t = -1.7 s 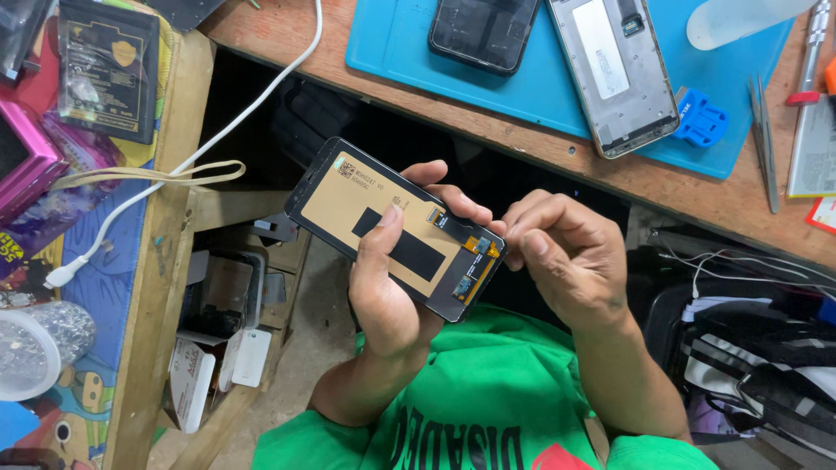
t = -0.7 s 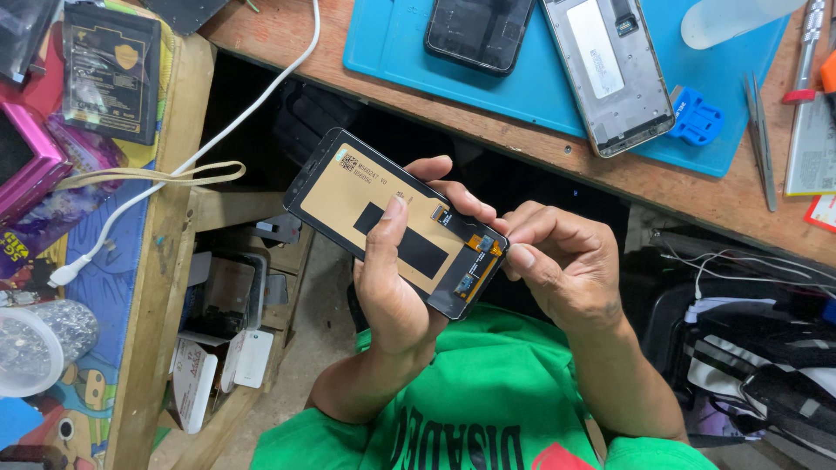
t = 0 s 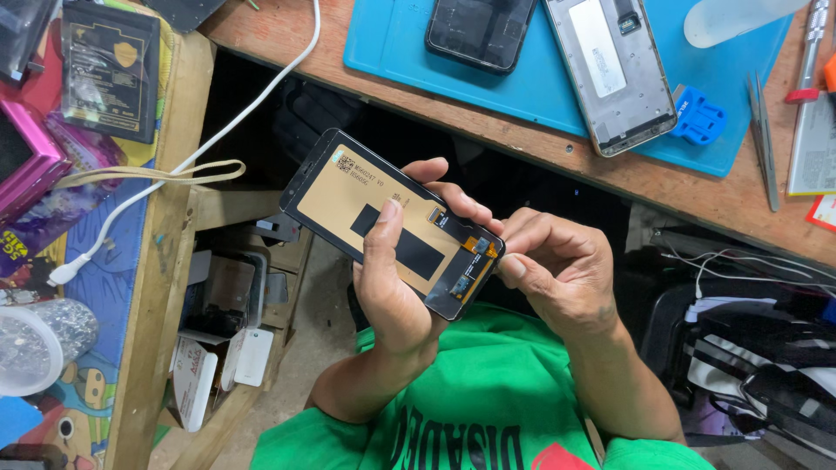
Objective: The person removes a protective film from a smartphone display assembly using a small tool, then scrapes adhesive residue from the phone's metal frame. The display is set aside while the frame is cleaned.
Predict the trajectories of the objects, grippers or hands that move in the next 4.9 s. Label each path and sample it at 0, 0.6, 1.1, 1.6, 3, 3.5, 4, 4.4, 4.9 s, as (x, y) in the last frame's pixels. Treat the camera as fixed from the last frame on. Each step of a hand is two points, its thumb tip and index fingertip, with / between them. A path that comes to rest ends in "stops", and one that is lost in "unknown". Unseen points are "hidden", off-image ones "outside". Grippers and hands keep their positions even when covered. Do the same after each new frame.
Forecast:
phone display assembly with gold backing: (392, 225) (395, 226) (389, 239) (381, 239) (362, 277) (358, 277) (359, 274) stops
left hand: (388, 206)/(439, 163) (394, 208)/(443, 167) (393, 226)/(439, 174) (388, 232)/(431, 183) (388, 264)/(418, 209) (385, 268)/(412, 211) (390, 271)/(417, 210) (390, 270)/(418, 209) (390, 263)/(420, 207)
right hand: (510, 263)/(504, 256) (517, 253)/(508, 254) (519, 260)/(508, 257) (544, 261)/(529, 274) (539, 233)/(520, 247) (519, 255)/(518, 237) (528, 259)/(528, 240) (546, 245)/(536, 233) (563, 224)/(537, 216)

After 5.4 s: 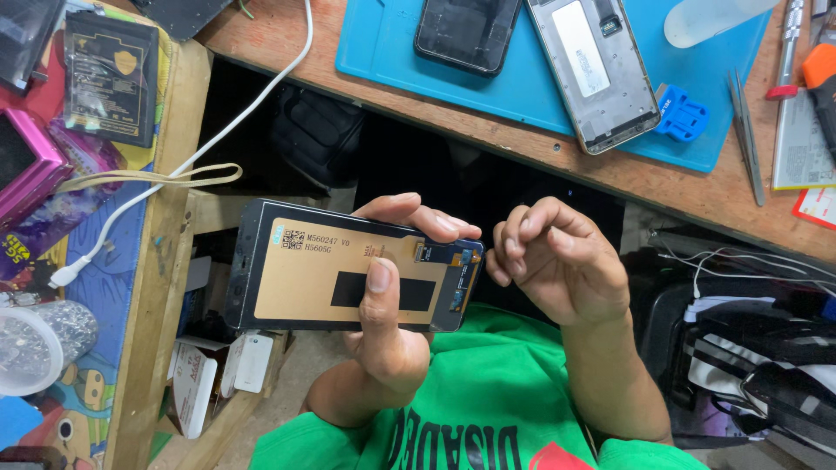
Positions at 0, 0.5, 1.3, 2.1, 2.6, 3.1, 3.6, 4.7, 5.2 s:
phone display assembly with gold backing: (355, 269) (360, 264) (361, 265) (382, 308) (386, 296) (380, 251) (380, 247) (370, 258) (361, 263)
left hand: (386, 264)/(412, 207) (388, 254)/(419, 204) (391, 258)/(418, 205) (449, 285)/(449, 224) (442, 279)/(451, 223) (420, 250)/(446, 199) (415, 246)/(440, 193) (415, 256)/(434, 201) (400, 259)/(421, 201)
right hand: (559, 240)/(535, 233) (539, 247)/(540, 226) (522, 229)/(515, 224) (490, 263)/(494, 260) (499, 265)/(508, 267) (503, 272)/(508, 273) (507, 278)/(510, 278) (503, 264)/(494, 256) (512, 260)/(498, 262)

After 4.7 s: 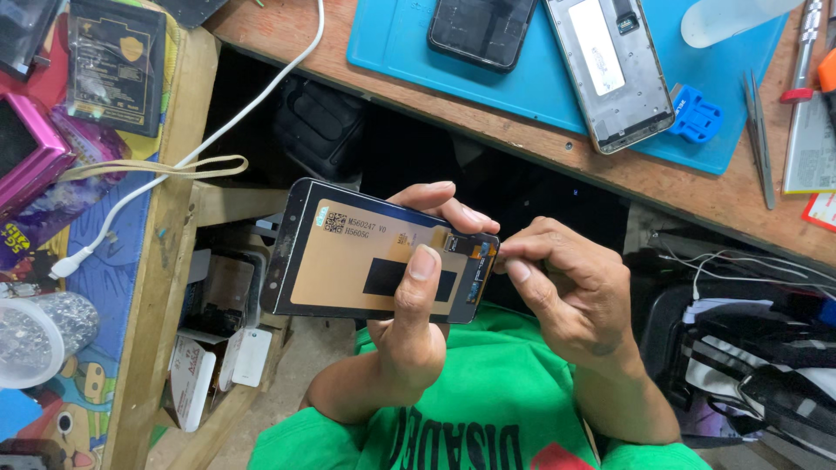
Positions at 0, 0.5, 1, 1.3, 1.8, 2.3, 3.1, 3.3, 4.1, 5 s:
phone display assembly with gold backing: (380, 255) (370, 259) (373, 264) (387, 281) (400, 279) (396, 268) (379, 276) (380, 293) (392, 319) (380, 284)
left hand: (427, 253)/(445, 197) (411, 256)/(432, 197) (423, 261)/(439, 204) (445, 271)/(458, 210) (456, 273)/(470, 218) (449, 268)/(470, 215) (438, 268)/(447, 208) (440, 280)/(449, 214) (460, 303)/(461, 234) (434, 271)/(447, 206)
right hand: (512, 262)/(502, 253) (520, 257)/(505, 260) (506, 263)/(498, 257) (499, 261)/(499, 261) (508, 261)/(515, 265) (513, 277)/(519, 274) (510, 277)/(501, 268) (519, 270)/(506, 265) (519, 265)/(513, 263) (534, 271)/(525, 287)

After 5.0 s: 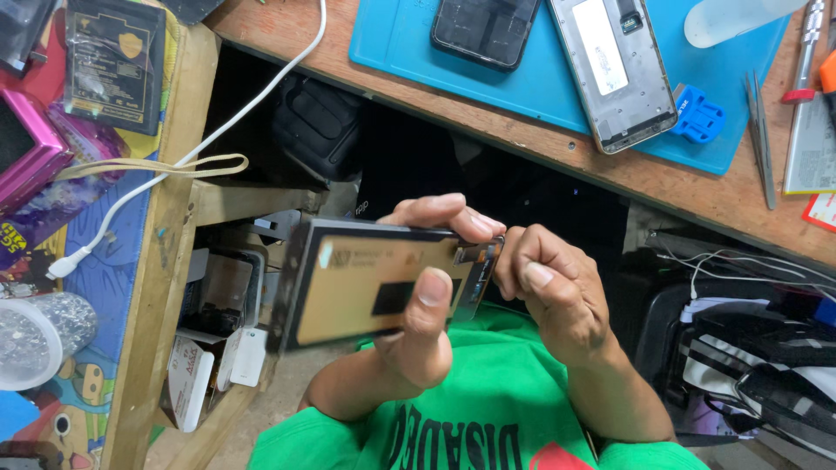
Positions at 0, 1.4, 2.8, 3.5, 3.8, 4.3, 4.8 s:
phone display assembly with gold backing: (385, 281) (720, 194) (714, 212) (717, 214) (710, 210) (660, 216) (651, 236)
left hand: (440, 268)/(454, 203) (580, 255)/(589, 247) (569, 261)/(556, 257) (560, 273)/(554, 264) (534, 251)/(532, 268) (569, 247)/(558, 247) (556, 223)/(543, 247)
right hand: (538, 270)/(528, 286) (629, 223)/(627, 236) (602, 234)/(603, 242) (606, 234)/(612, 238) (612, 235)/(614, 236) (606, 236)/(609, 222) (587, 245)/(594, 228)

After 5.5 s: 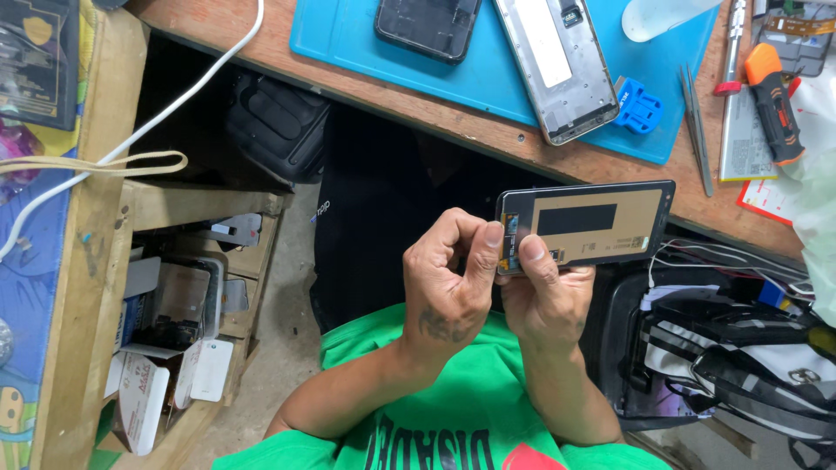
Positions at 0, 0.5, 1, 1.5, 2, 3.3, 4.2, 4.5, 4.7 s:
phone display assembly with gold backing: (584, 226) (623, 214) (781, 168) (705, 96) (742, 138) outside outside stops
silver metal phone frame: (555, 54) (555, 54) (555, 54) (545, 41) (542, 68) (398, 100) (468, 149) (493, 162) (510, 165)
left hand: (499, 230)/(495, 248) (524, 222)/(525, 229) (576, 118)/(538, 29) (565, 77)/(487, 17) (546, 82)/(526, 43) (390, 131)/(363, 83) (502, 165)/(473, 77) (578, 204)/(534, 97) (596, 209)/(523, 127)
right hand: (533, 244)/(528, 231) (563, 244)/(560, 228) (712, 200)/(702, 183) (645, 130)/(647, 75) (671, 190)/(671, 142) outside (551, 154)/(543, 136) (568, 153)/(565, 146) (565, 137)/(576, 138)

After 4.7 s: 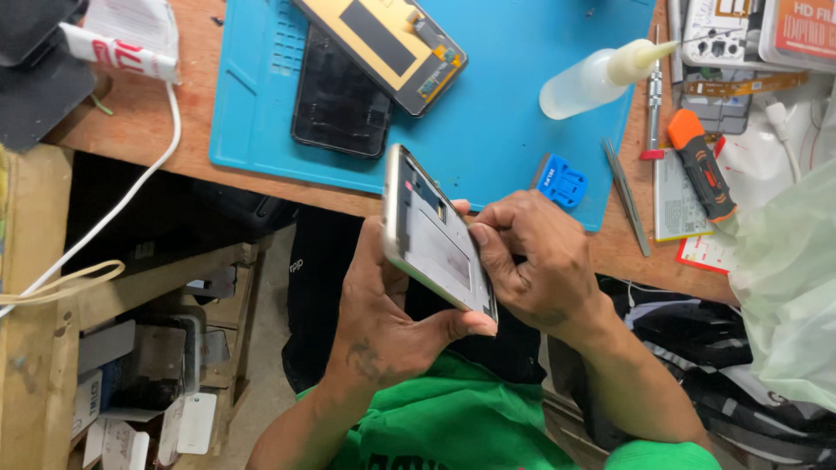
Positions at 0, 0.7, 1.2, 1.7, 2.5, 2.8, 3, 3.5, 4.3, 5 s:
silver metal phone frame: (440, 240) (407, 233) (389, 259) (395, 272) stops
metal tweezers: (626, 197) (625, 179) (626, 229) (519, 270) (488, 245) (485, 240) (485, 241) (483, 237) stops
left hand: (479, 335)/(430, 229) (469, 298)/(393, 177) (462, 280)/(378, 218) (466, 278)/(378, 242) (463, 275)/(376, 239) (465, 277)/(381, 242) (464, 271)/(378, 231) (460, 281)/(375, 235) (462, 280)/(379, 239) (463, 279)/(378, 241)
right hand: (479, 225)/(490, 224) (630, 204)/(654, 195) (623, 254)/(646, 235) (516, 284)/(508, 243) (512, 292)/(498, 244) (507, 292)/(495, 242) (500, 287)/(495, 239) (505, 268)/(493, 231) (514, 282)/(495, 240) (509, 279)/(488, 236)

